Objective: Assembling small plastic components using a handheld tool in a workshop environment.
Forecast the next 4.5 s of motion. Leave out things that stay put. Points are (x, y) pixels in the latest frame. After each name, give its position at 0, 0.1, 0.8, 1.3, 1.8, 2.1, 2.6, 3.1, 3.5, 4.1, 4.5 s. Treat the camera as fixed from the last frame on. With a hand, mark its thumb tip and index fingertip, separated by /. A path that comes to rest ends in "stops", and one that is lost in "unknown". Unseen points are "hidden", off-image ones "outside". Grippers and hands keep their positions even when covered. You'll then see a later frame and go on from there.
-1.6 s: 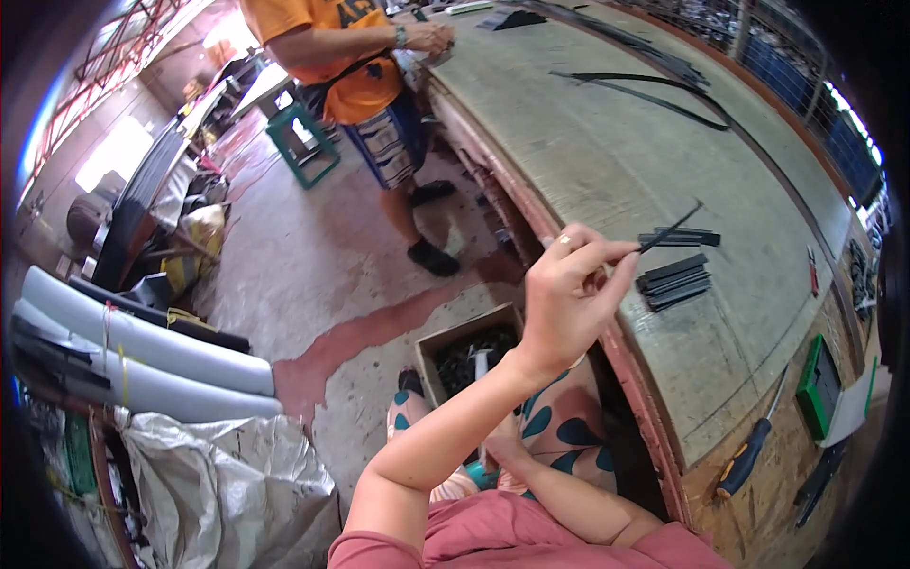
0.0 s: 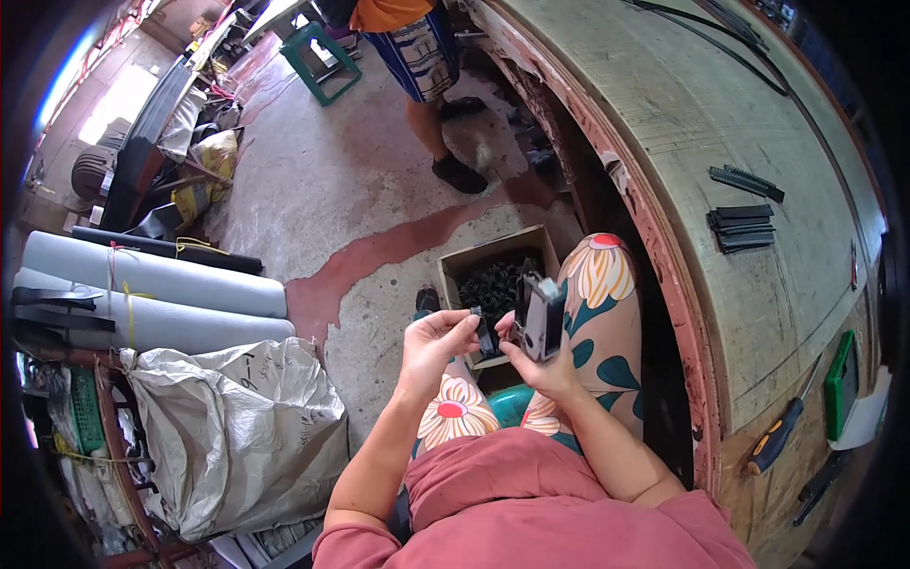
metal plier stapler: (539, 319) (536, 330) (531, 312) (531, 312) (490, 347) (472, 364) (472, 366) (479, 363) (499, 356) (512, 333) (512, 338)
short black ribbed strip: (483, 334) (486, 334) (497, 330) (499, 333) (440, 316) (427, 322) (439, 330) (445, 327) (466, 315) (479, 289) (457, 276)
left hand: (473, 319)/(474, 316) (477, 321)/(479, 320) (489, 331)/(490, 331) (494, 336)/(493, 333) (435, 319)/(435, 316) (417, 330)/(414, 329) (429, 341)/(426, 336) (432, 326)/(431, 323) (479, 342)/(511, 350) (449, 297)/(476, 283) (438, 275)/(459, 257)
right hand: (505, 346)/(508, 328) (503, 350)/(509, 326) (507, 342)/(510, 326) (507, 344)/(511, 329) (493, 366)/(501, 340) (489, 388)/(494, 351) (490, 389)/(494, 351) (491, 383)/(495, 356) (478, 399)/(484, 379) (492, 366)/(491, 361) (490, 371)/(486, 360)

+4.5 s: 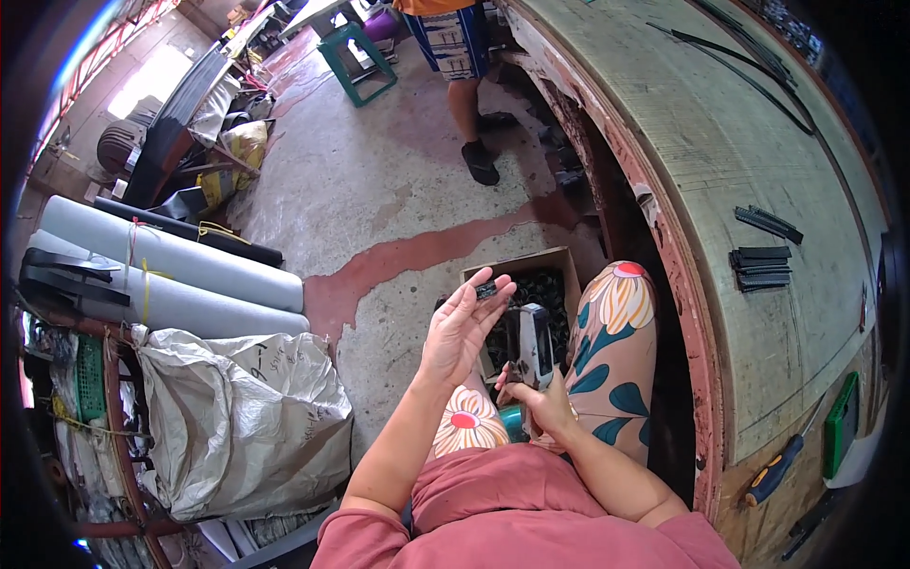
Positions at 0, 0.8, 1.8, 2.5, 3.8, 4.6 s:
metal plier stapler: (532, 356) (523, 364) (543, 336) (568, 329) (560, 334) (553, 335)
short black ribbed strip: (486, 290) hidden (548, 234) (517, 359) (502, 348) (516, 344)
left hand: (469, 288)/(489, 272) (715, 269)/(733, 254) (537, 277)/(538, 264) (500, 388)/(503, 381) (495, 332)/(497, 334) (509, 346)/(509, 345)
right hand: (507, 386)/(504, 375) (506, 366)/(508, 364) (518, 361)/(517, 356) (533, 350)/(535, 340) (527, 359)/(531, 341) (520, 361)/(527, 348)

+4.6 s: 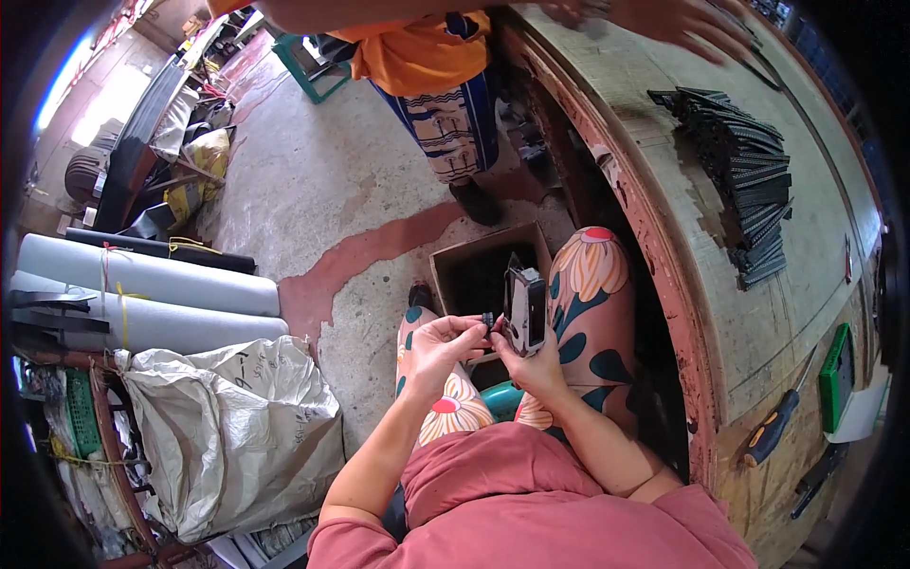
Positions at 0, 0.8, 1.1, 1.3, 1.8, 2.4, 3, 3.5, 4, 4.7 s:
metal plier stapler: (525, 310) (526, 309) (508, 322) (478, 351) (464, 359) (469, 359) (505, 349) (508, 326) (494, 337) (624, 377)
short black ribbed strip: (488, 323) (493, 323) (458, 319) (419, 306) (430, 323) (439, 321) (473, 302) (478, 280) (450, 272) hidden
left hand: (480, 326)/(481, 324) (487, 332)/(486, 329) (454, 322)/(453, 319) (413, 313)/(413, 308) (422, 337)/(420, 331) (428, 335)/(427, 326) (490, 345)/(524, 349) (446, 292)/(474, 275) (433, 271)/(455, 253) (476, 300)/(492, 310)
right hand: (494, 340)/(499, 325) (497, 337)/(503, 321) (490, 349)/(498, 331) (486, 369)/(490, 337) (484, 382)/(484, 343) (484, 384)/(488, 342) (481, 388)/(481, 373) (486, 361)/(485, 352) (478, 367)/(479, 353) (597, 401)/(585, 403)

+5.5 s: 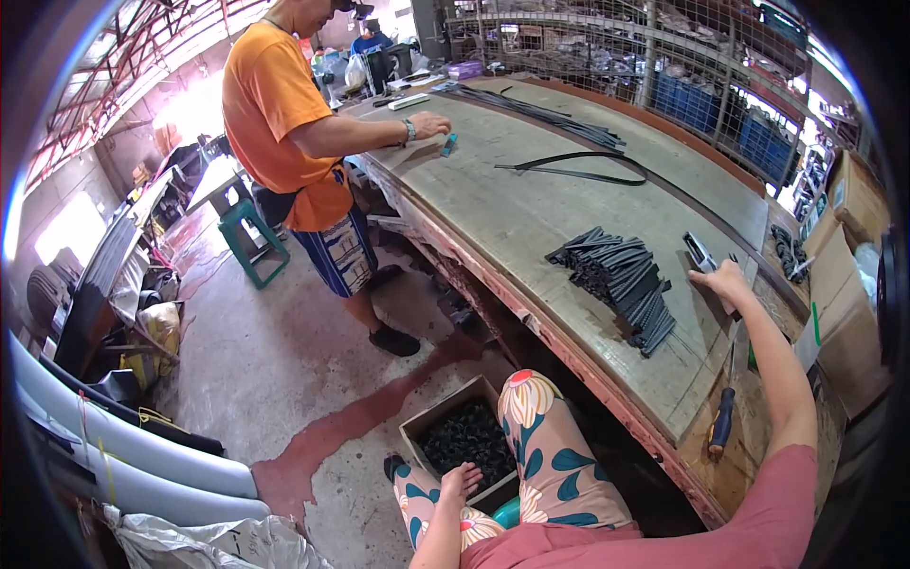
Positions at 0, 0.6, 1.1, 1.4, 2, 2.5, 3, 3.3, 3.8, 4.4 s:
thin black-framed eyeglasses: hidden hidden hidden hidden (710, 349) (688, 392) (684, 383) (701, 337) stops
left hand: (466, 463)/(475, 465) (472, 459)/(479, 461) (409, 427)/(407, 419) unknown
right hand: (693, 277)/(722, 276) (691, 281)/(718, 271) (785, 407)/(791, 381) unknown

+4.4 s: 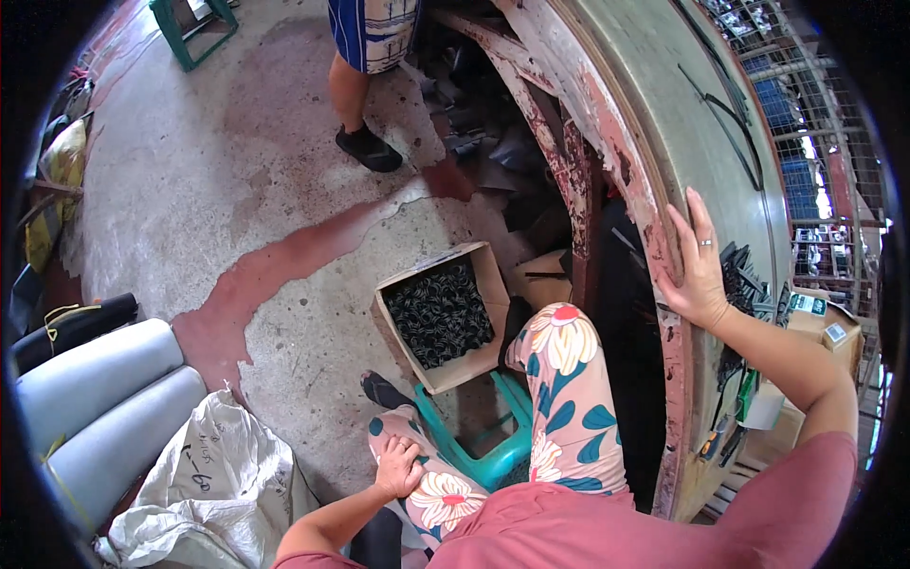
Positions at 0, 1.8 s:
left hand: (422, 467)/(419, 453) (355, 463)/(356, 458)
right hand: (671, 262)/(676, 205) (637, 239)/(650, 201)

